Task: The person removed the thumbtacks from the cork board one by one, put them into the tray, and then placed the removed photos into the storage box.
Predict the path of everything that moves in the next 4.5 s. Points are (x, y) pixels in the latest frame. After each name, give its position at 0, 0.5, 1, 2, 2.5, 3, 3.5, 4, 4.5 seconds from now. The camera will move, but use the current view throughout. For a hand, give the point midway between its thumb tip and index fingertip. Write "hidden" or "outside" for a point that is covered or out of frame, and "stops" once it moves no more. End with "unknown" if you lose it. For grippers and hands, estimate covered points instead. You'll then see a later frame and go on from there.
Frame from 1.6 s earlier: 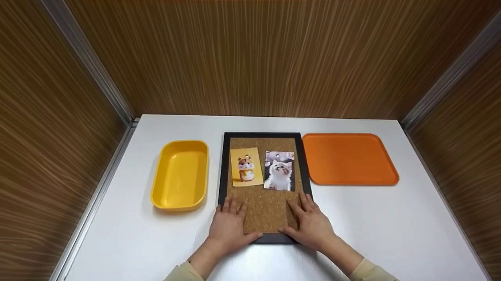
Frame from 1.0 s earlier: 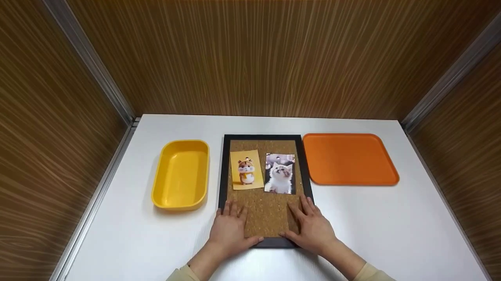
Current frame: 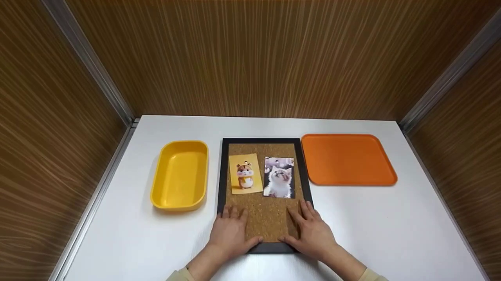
left hand: (258, 220) (273, 197) (282, 197) stops
right hand: (289, 221) (288, 220) (289, 220) (289, 219) (296, 202) (302, 170) (296, 157) (287, 149) (281, 153)

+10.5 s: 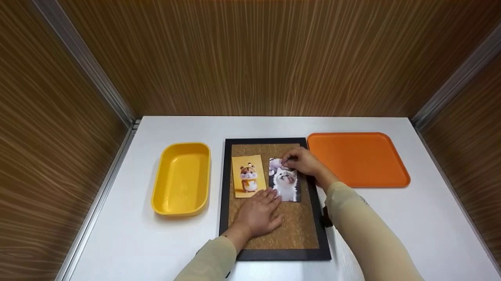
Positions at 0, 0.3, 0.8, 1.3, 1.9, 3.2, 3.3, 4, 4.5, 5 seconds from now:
small metal thumbtack: (283, 162) (283, 162) (283, 162) (283, 163) (283, 162) (288, 155) (289, 154) (303, 149) (310, 149) (319, 153)
right hand: (288, 161) (288, 161) (288, 162) (288, 162) (288, 160) (292, 152) (294, 152) (308, 146) (316, 148) (324, 150)

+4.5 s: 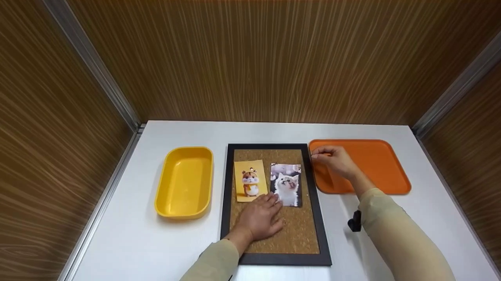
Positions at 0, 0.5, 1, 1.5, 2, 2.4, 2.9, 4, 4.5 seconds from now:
small metal thumbtack: (312, 155) (320, 159) (330, 161) (338, 163) (341, 165) (340, 167) (337, 170) stops
right hand: (317, 154) (325, 156) (336, 158) (343, 160) (346, 162) (344, 164) (342, 167) stops

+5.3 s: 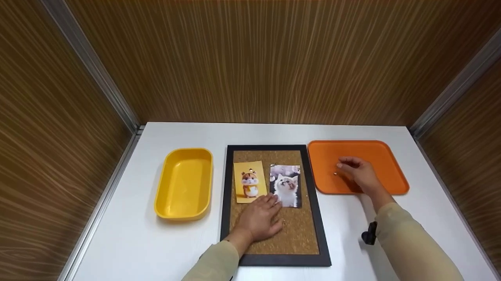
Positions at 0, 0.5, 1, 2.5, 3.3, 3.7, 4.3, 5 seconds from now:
right hand: (342, 160) (337, 154) (324, 153) (305, 163) (304, 161) (303, 164) (301, 173) (301, 184)

